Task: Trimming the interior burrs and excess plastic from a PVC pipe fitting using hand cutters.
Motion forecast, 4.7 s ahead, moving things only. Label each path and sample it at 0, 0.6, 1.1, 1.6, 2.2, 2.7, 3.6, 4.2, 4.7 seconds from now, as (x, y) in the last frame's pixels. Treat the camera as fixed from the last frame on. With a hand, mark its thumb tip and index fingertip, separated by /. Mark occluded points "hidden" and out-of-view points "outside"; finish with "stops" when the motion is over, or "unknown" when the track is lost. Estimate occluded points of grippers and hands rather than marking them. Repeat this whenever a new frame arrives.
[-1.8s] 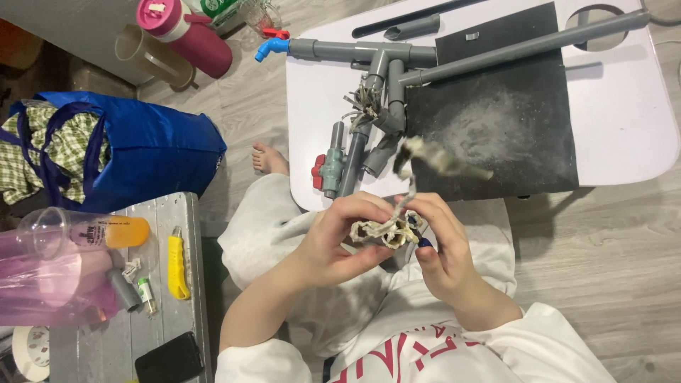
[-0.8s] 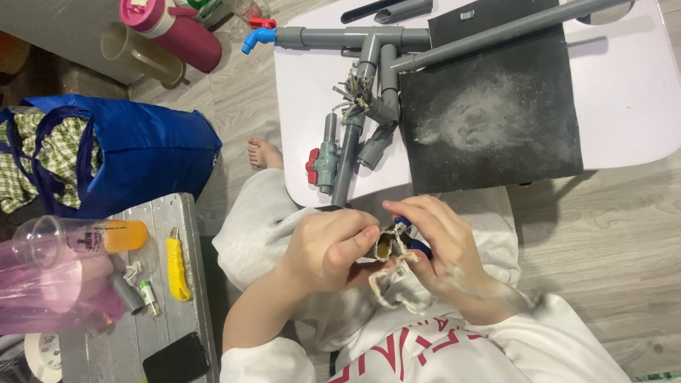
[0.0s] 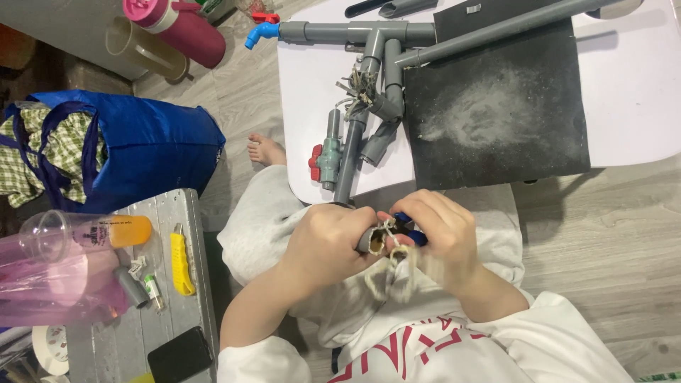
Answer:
short grey PVC pipe with a curly shaving: (368, 240) (367, 243) (379, 219) (378, 225) (383, 235) (369, 241) (366, 229) (361, 229) (359, 242)
left hand: (392, 224)/(365, 232) (393, 272)/(355, 269) (388, 230)/(388, 200) (395, 215)/(378, 200) (382, 200)/(367, 228) (376, 262)/(366, 254) (364, 191)/(360, 208) (377, 216)/(362, 220) (382, 263)/(348, 261)
right hand: (381, 235)/(387, 209) (377, 241)/(391, 224) (396, 213)/(395, 205) (394, 218)/(393, 196) (393, 206)/(391, 217) (394, 211)/(396, 212) (381, 227)/(389, 207) (382, 215)/(388, 209) (384, 210)/(397, 214)

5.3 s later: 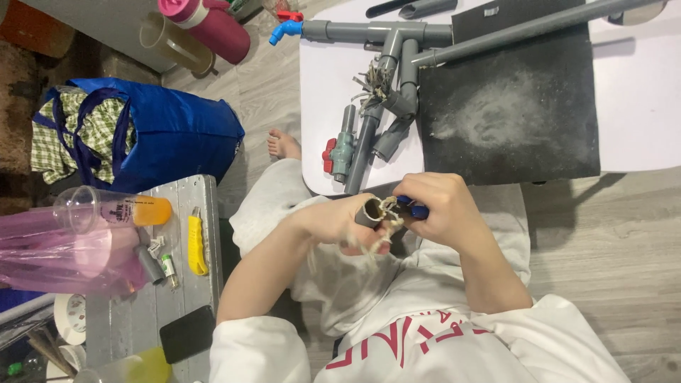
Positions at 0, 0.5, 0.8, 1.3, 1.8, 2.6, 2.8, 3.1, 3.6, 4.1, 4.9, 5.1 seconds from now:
short grey PVC pipe with a curly shaving: (367, 213) (181, 83) (193, 87) (349, 187) (367, 177) (370, 214) (376, 217) (371, 213) (373, 220) (366, 219) (371, 225) (367, 219)
blue-handled cutters: (411, 207) (455, 138) (452, 138) (456, 180) (441, 199) (414, 229) (418, 225) (422, 224) (423, 224) (417, 227) stops
left hand: (382, 251)/(368, 246) (173, 86)/(180, 67) (186, 85)/(193, 69) (367, 191)/(334, 162) (370, 181)/(348, 174) (387, 222)/(376, 184) (392, 223)/(372, 196) (396, 217)/(373, 197) (398, 223)/(374, 201) (394, 223)/(381, 197) (400, 233)/(389, 214) (397, 229)/(386, 217)
right hand: (394, 207)/(395, 199) (452, 144)/(447, 128) (447, 144)/(446, 123) (456, 184)/(453, 145) (454, 221)/(441, 154) (419, 241)/(400, 205) (417, 237)/(399, 199) (413, 231)/(399, 196) (415, 229)/(397, 195) (410, 233)/(391, 198) (413, 236)/(391, 207) (412, 235)/(391, 205)

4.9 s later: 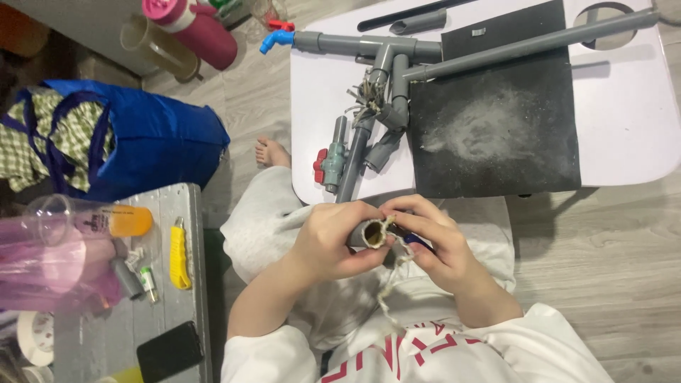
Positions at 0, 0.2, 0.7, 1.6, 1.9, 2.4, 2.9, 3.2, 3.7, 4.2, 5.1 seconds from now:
short grey PVC pipe with a curly shaving: (365, 234) (361, 229) (361, 225) (379, 226) (382, 236) (164, 105) (240, 132) (365, 200) (361, 204) (330, 176) (325, 150)
blue-handled cutters: (410, 237) (405, 236) (408, 234) (409, 209) (410, 215) (432, 171) (425, 181) (415, 214) (413, 220) (415, 220) (456, 195)
left hand: (394, 241)/(382, 223) (390, 237)/(379, 226) (384, 232)/(374, 216) (387, 241)/(377, 243) (399, 263)/(369, 266) (127, 109)/(170, 92) (214, 145)/(258, 113) (378, 210)/(365, 183) (378, 207)/(360, 196) (332, 158)/(333, 150) (332, 147)/(327, 127)
right hand: (406, 244)/(383, 215) (405, 243)/(383, 214) (401, 241)/(386, 211) (389, 210)/(396, 199) (386, 214)/(391, 206) (414, 178)/(414, 145) (419, 205)/(404, 157) (421, 240)/(392, 187) (407, 231)/(384, 188) (414, 261)/(385, 226) (416, 205)/(431, 190)

